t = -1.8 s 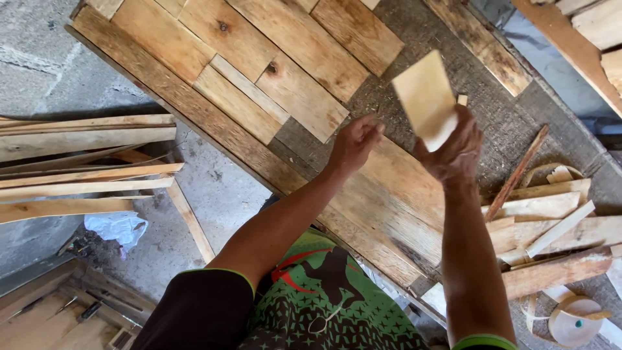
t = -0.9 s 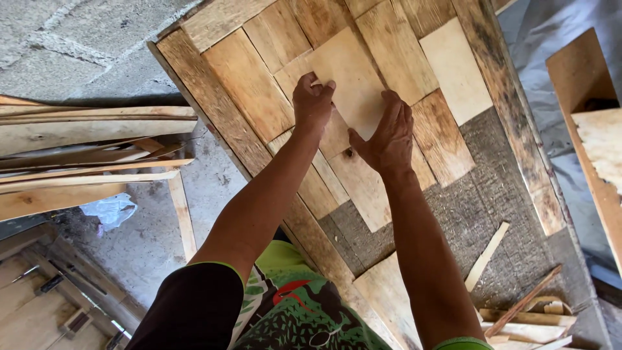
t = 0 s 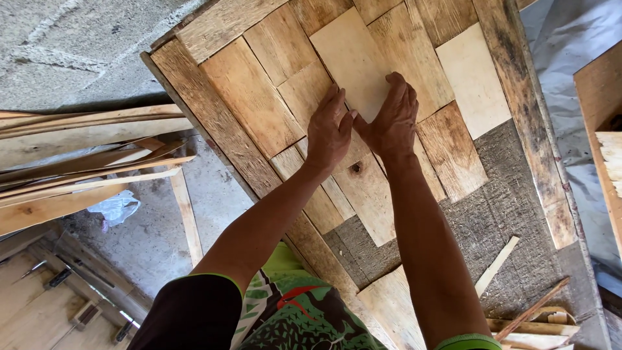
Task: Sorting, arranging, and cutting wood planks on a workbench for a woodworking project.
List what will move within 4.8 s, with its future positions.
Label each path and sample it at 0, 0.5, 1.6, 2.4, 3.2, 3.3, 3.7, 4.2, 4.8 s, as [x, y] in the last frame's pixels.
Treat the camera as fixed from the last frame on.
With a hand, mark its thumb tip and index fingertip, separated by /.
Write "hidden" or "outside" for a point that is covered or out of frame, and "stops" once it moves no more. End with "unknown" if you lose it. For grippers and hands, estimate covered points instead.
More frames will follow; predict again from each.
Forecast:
pale rectangular wood template: [353, 62] [352, 57] outside outside outside stops
wide veneer sheet with dark streak: [389, 306] [389, 306] [389, 306] [431, 310] [453, 242] [453, 249] [465, 259] [486, 246] [457, 252]
narrow pale wood strip: [497, 266] [497, 266] [497, 266] [497, 266] [497, 266] [497, 266] [474, 279] [466, 307] outside
short orange-brown veneer strip: hidden hidden hidden hidden [447, 336] [447, 336] [447, 336] [457, 342] outside
left hand: [352, 111]/[342, 90] [355, 113]/[343, 90] [398, 265]/[399, 249] [415, 266]/[407, 261] [354, 264]/[356, 245] [358, 268]/[360, 251] [376, 274]/[378, 260] [407, 263]/[404, 253] [401, 271]/[398, 265]
right hand: [355, 115]/[388, 75] [355, 115]/[385, 71] outside outside [479, 298]/[501, 304] [476, 289]/[495, 294] [465, 303]/[467, 297] [456, 338]/[461, 336] [488, 349]/outside

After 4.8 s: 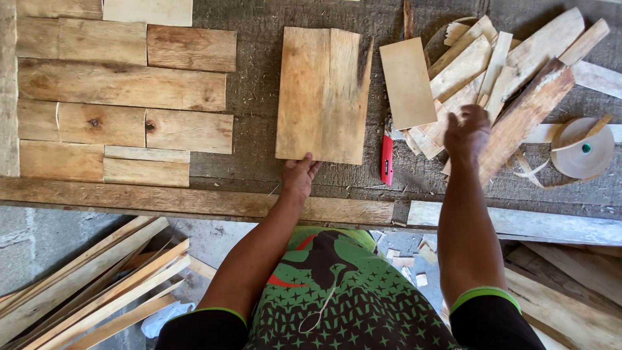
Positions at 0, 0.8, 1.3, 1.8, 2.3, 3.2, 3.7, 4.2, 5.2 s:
pale rectangular wood template: [408, 84] [378, 61] [286, 49] [285, 47] [286, 49] [289, 58] [289, 59] [293, 63] [297, 66]
narrow pale wood strip: [498, 97] [485, 103] stops
short orange-brown veneer strip: [453, 161] [462, 134] stops
left hand: [307, 153]/[305, 153] [284, 151]/[279, 157] [294, 81]/[284, 79] [288, 82]/[284, 75] [285, 83]/[284, 79] [284, 81]/[285, 78] [285, 82]/[285, 77] [285, 78]/[284, 73] [282, 72]/[270, 51]
right hand: [452, 117]/[466, 111] [416, 106]/[417, 105] [329, 96]/[331, 97] [303, 119]/[324, 83] [302, 123]/[324, 79] stops

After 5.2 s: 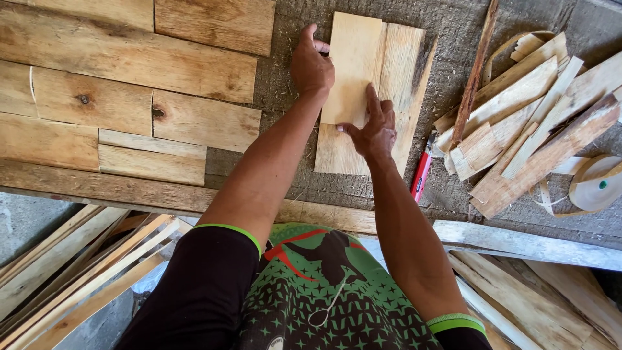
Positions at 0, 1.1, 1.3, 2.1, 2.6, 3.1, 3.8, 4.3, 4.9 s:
red utility knife: [422, 172] [422, 172] [422, 172] [427, 168] [418, 152] [387, 54] [383, 52] [382, 55] [381, 72]
left hand: [322, 57]/[312, 27] [345, 68]/[333, 46] [337, 79]/[335, 44] [353, 118]/[362, 45] [354, 123]/[363, 45] [335, 99]/[359, 41] [352, 64]/[354, 24] [343, 100]/[360, 35] [342, 95]/[361, 37]
right hand: [337, 131]/[372, 86] [338, 132]/[374, 87] [336, 132]/[373, 87] [412, 185]/[431, 180] [404, 164]/[397, 159] [379, 84]/[396, 48] [379, 80]/[387, 45] [382, 83]/[382, 51] [381, 100]/[381, 69]

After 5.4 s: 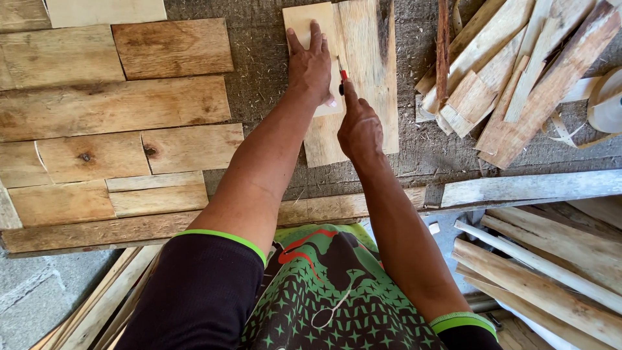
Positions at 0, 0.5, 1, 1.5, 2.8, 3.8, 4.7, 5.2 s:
red utility knife: [346, 86] [350, 107] [352, 121] [353, 134] [345, 33] [342, 32] [344, 61] [349, 89]
right hand: [358, 118]/[350, 79] [361, 141]/[355, 102] [363, 155]/[358, 116] [362, 167]/[357, 131] [353, 62]/[350, 24] [355, 54]/[346, 26] [357, 82]/[348, 59] [361, 110]/[352, 87]

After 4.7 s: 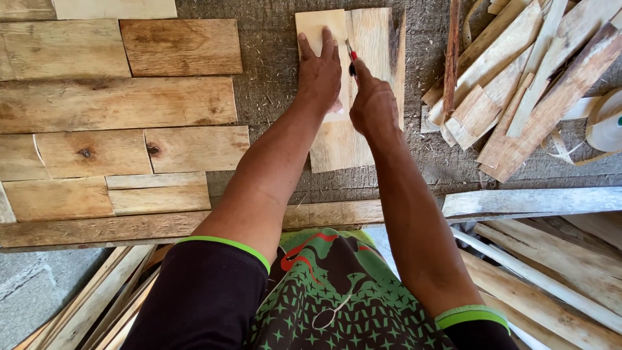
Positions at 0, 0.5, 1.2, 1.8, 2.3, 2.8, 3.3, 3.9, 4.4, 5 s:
red utility knife: [355, 66] [357, 94] [358, 134] [369, 70] [353, 37] [351, 36] [353, 73] [394, 128] [417, 105] [417, 120]
left hand: [333, 111]/[330, 43] [333, 111]/[335, 39] [340, 112]/[336, 34] [325, 99]/[333, 36] [326, 105]/[331, 39] [326, 105]/[329, 35] [325, 95]/[331, 31] [339, 108]/[334, 31] [313, 101]/[301, 87] [310, 120]/[309, 117]
right hand: [366, 87]/[358, 64] [369, 116]/[360, 92] [367, 163]/[364, 130] [377, 93]/[370, 69] [362, 62]/[356, 30] [363, 61]/[354, 33] [365, 97]/[357, 70] [390, 166]/[394, 125] [396, 124]/[404, 108] [353, 114]/[354, 112]

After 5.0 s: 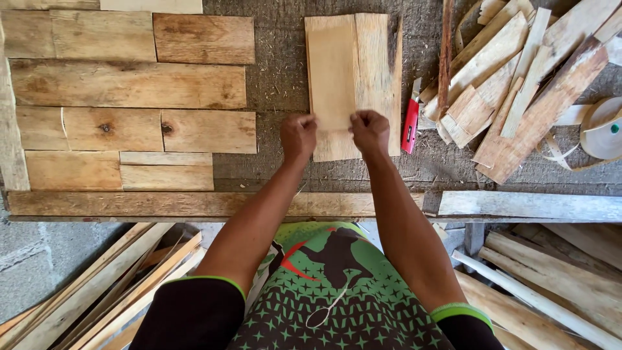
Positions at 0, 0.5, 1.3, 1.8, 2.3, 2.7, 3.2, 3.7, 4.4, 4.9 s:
pale rectangular wood template: [331, 80] [338, 120] [334, 114] stops
left hand: [313, 121]/[313, 119] [320, 142]/[311, 134] [315, 136]/[312, 133] [316, 135]/[315, 133] [316, 135]/[313, 132] [315, 133]/[311, 128] [314, 134]/[310, 130] [311, 133]/[309, 125] [318, 115]/[313, 108] [331, 121]/[332, 100]
right hand: [353, 115]/[353, 116] [357, 156]/[360, 155] [352, 149]/[357, 150] [351, 149]/[356, 150] [351, 148]/[356, 151] [349, 150]/[357, 149] stops

